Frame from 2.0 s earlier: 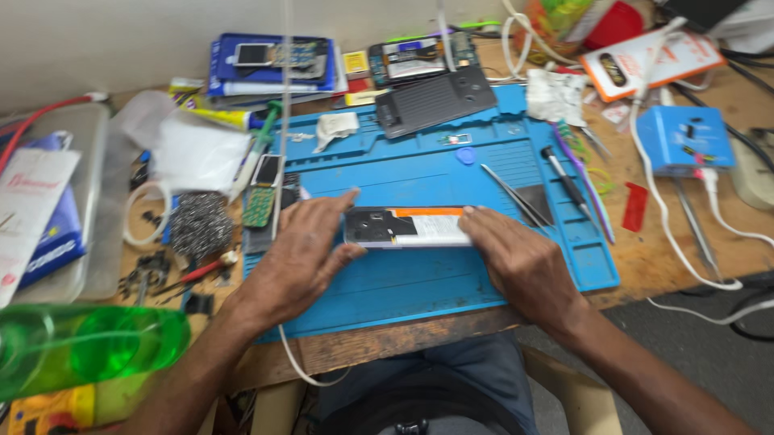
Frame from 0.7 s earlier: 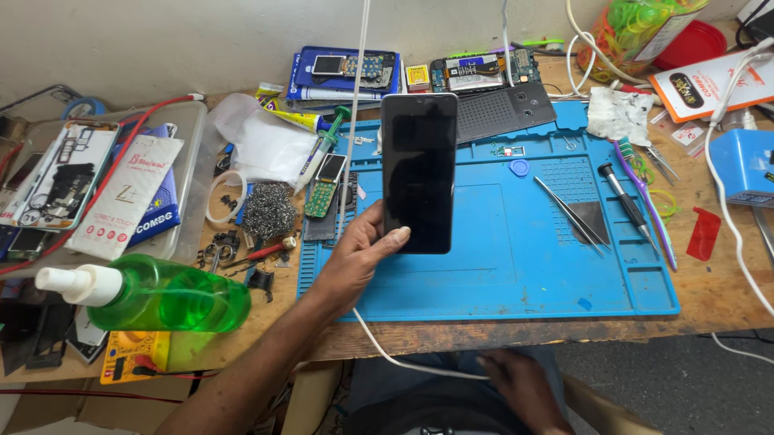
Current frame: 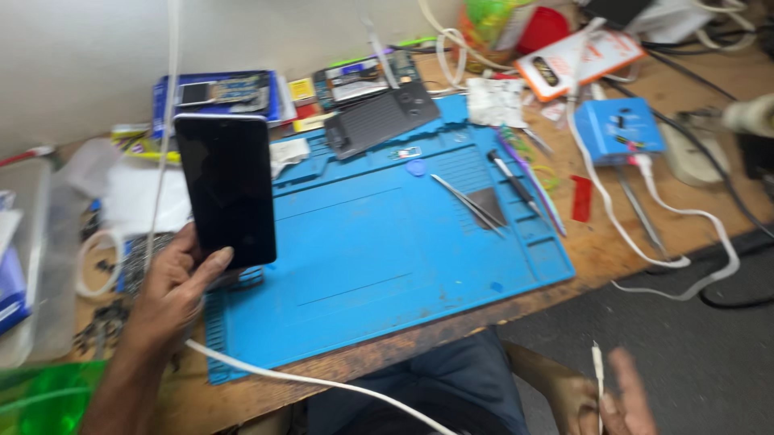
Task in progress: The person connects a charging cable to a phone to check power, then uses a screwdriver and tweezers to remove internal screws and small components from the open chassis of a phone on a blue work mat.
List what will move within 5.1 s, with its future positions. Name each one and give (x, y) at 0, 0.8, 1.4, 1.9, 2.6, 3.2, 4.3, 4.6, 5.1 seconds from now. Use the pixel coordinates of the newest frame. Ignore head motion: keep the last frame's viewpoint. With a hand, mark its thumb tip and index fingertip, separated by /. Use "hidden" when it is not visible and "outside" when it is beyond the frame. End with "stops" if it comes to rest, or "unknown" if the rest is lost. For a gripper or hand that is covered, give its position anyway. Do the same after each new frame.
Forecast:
black smartphone with open back: (227, 191) (368, 179) (361, 171) (372, 156) (363, 145) (363, 141) (368, 150) stops
white charging cable: (224, 360) (273, 349) (274, 346) (264, 366) stops
left hand: (231, 253)/(234, 219) (382, 212)/(376, 197) (392, 219)/(382, 199) (379, 216)/(375, 172) (358, 211)/(355, 204) (365, 218)/(363, 202) (365, 224)/(354, 212) stops
right hand: (602, 369)/(608, 332) (423, 242)/(425, 231) (414, 243)/(420, 233) (416, 192)/(400, 176) (393, 207)/(383, 172) (398, 210)/(388, 170) (404, 220)/(386, 178) stops

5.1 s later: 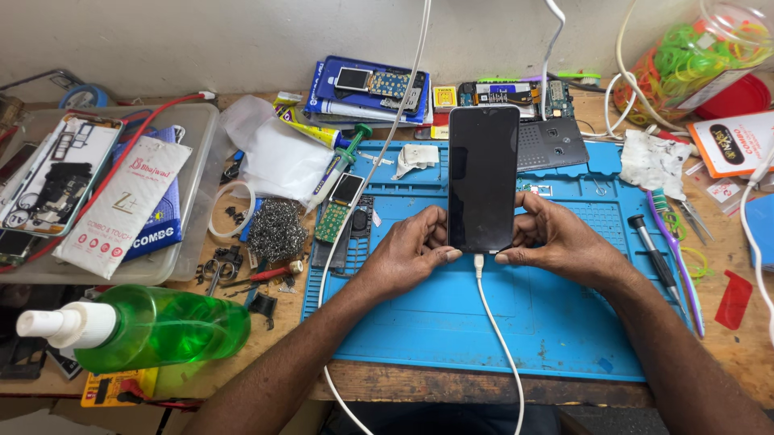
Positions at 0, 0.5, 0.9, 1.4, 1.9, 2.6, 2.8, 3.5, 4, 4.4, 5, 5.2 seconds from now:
black smartphone with open back: (483, 179) (484, 180) (482, 180) (482, 181) (483, 181) (482, 180) (483, 180) (483, 181) (483, 181) (481, 175) (438, 185) (448, 186)
left hand: (459, 254)/(448, 240) (460, 254)/(449, 242) (458, 255)/(450, 241) (458, 255)/(450, 241) (459, 255)/(450, 241) (458, 254)/(450, 239) (458, 255)/(451, 238) (459, 255)/(451, 238) (458, 254)/(450, 238) (454, 246)/(438, 190) (427, 209)/(453, 177) (431, 211)/(463, 185)
right hand: (502, 260)/(490, 212) (503, 262)/(492, 212) (502, 262)/(492, 212) (502, 263)/(492, 214) (502, 263)/(492, 214) (503, 263)/(493, 213) (502, 262)/(492, 213) (503, 262)/(492, 212) (503, 263)/(493, 212) (502, 258)/(496, 212) (488, 231)/(474, 228) (473, 248)/(461, 247)

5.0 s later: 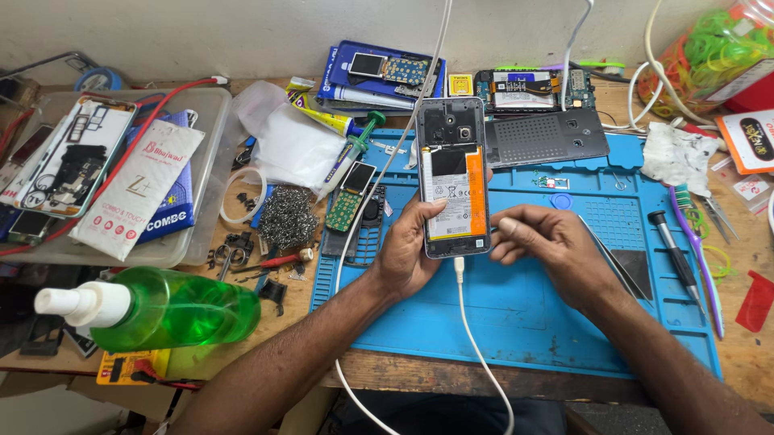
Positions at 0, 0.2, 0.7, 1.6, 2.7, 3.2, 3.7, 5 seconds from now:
black smartphone with open back: (453, 178) (464, 179) (473, 173) (476, 172) (478, 169) (477, 168) (542, 164) (501, 155)
left hand: (441, 202)/(469, 170) (446, 204)/(480, 178) (479, 237)/(474, 206) (474, 236)/(472, 202) (469, 237)/(465, 222) (469, 236)/(467, 220) (497, 245)/(488, 191) (473, 227)/(473, 218)
right hand: (504, 225)/(489, 222) (487, 243)/(475, 241) (490, 238)/(480, 233) (486, 241)/(484, 239) (491, 239)/(487, 231) (488, 237)/(486, 229) (562, 203)/(505, 184) (516, 213)/(511, 194)

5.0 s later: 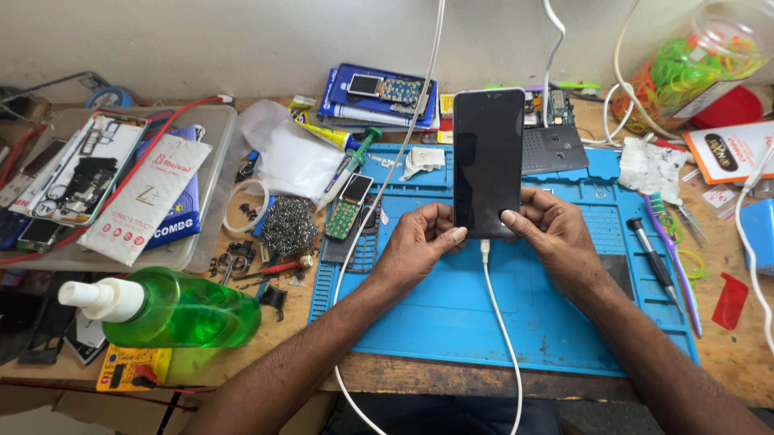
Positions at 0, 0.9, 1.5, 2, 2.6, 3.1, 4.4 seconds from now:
black smartphone with open back: (489, 163) (487, 191) (526, 200) (494, 194) (488, 197) (491, 191) (509, 253)
white charging cable: (336, 367) (340, 371) (346, 367) (339, 316) (338, 321) (340, 322) (335, 308)
left hand: (465, 231)/(465, 223) (481, 251)/(477, 206) (522, 260)/(519, 217) (496, 227)/(493, 209) (494, 235)/(487, 213) (501, 243)/(490, 214) (480, 217)/(487, 202)
right hand: (505, 217)/(499, 200) (500, 284)/(488, 293) (516, 288)/(498, 298) (544, 283)/(531, 270) (511, 279)/(520, 270) (510, 281)/(521, 272) (537, 213)/(530, 200)

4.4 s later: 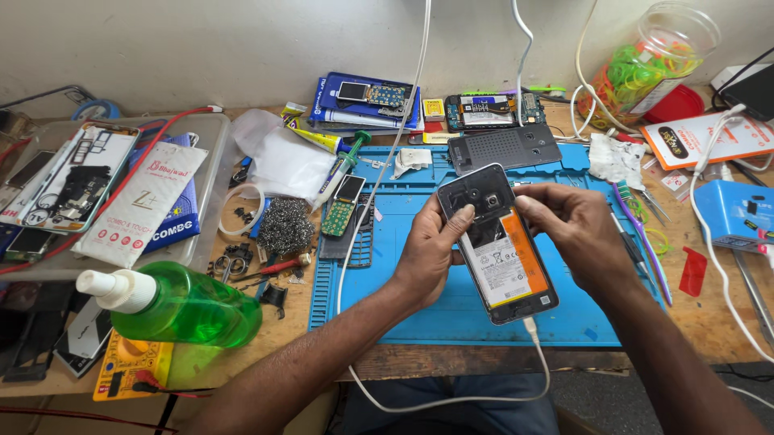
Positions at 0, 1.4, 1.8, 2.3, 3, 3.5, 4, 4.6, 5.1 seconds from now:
black smartphone with open back: (497, 244) (496, 256) (497, 264) (492, 275) (491, 261) (493, 254) (515, 199) (492, 194) (511, 180)
left hand: (469, 211)/(474, 197) (470, 218)/(484, 215) (466, 209)/(482, 223) (464, 205)/(477, 226) (464, 205)/(476, 218) (470, 219)/(481, 218) (494, 231)/(500, 196) (469, 224)/(469, 200) (480, 234)/(476, 241)
right hand: (521, 205)/(513, 194) (499, 226)/(499, 217) (498, 228)/(495, 220) (508, 217)/(506, 229) (509, 226)/(505, 224) (511, 227)/(505, 215) (500, 256)/(496, 215) (513, 237)/(506, 206) (519, 243)/(527, 199)

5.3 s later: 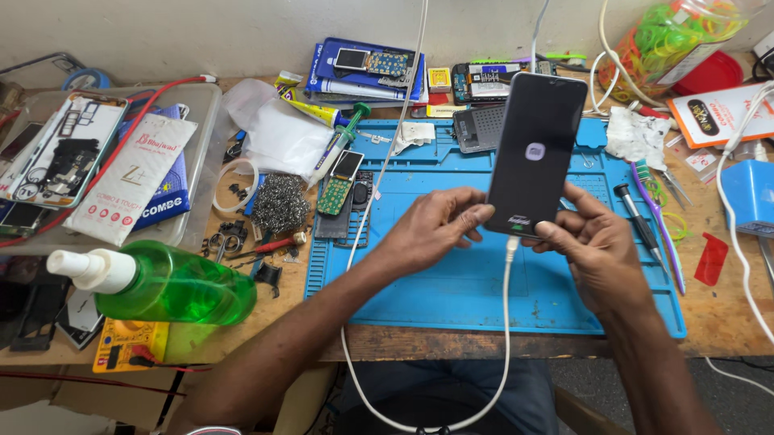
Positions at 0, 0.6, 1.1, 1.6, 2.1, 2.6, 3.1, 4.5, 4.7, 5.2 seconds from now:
black smartphone with open back: (535, 155) (493, 233) (492, 226) (489, 224) (485, 221) (500, 114) (483, 123) stops
left hand: (490, 211)/(491, 208) (429, 312)/(431, 275) (430, 336)/(437, 297) (418, 329)/(421, 284) (468, 236)/(462, 206) (464, 170)/(467, 129) (455, 185)/(458, 158) (453, 191)/(451, 171) stops
right hand: (538, 229)/(544, 181) (533, 282)/(528, 246) (511, 290)/(533, 236) (480, 301)/(532, 240) (477, 291)/(528, 235) (521, 174)/(510, 160) (503, 185)/(497, 153) (499, 200)/(498, 161) stops

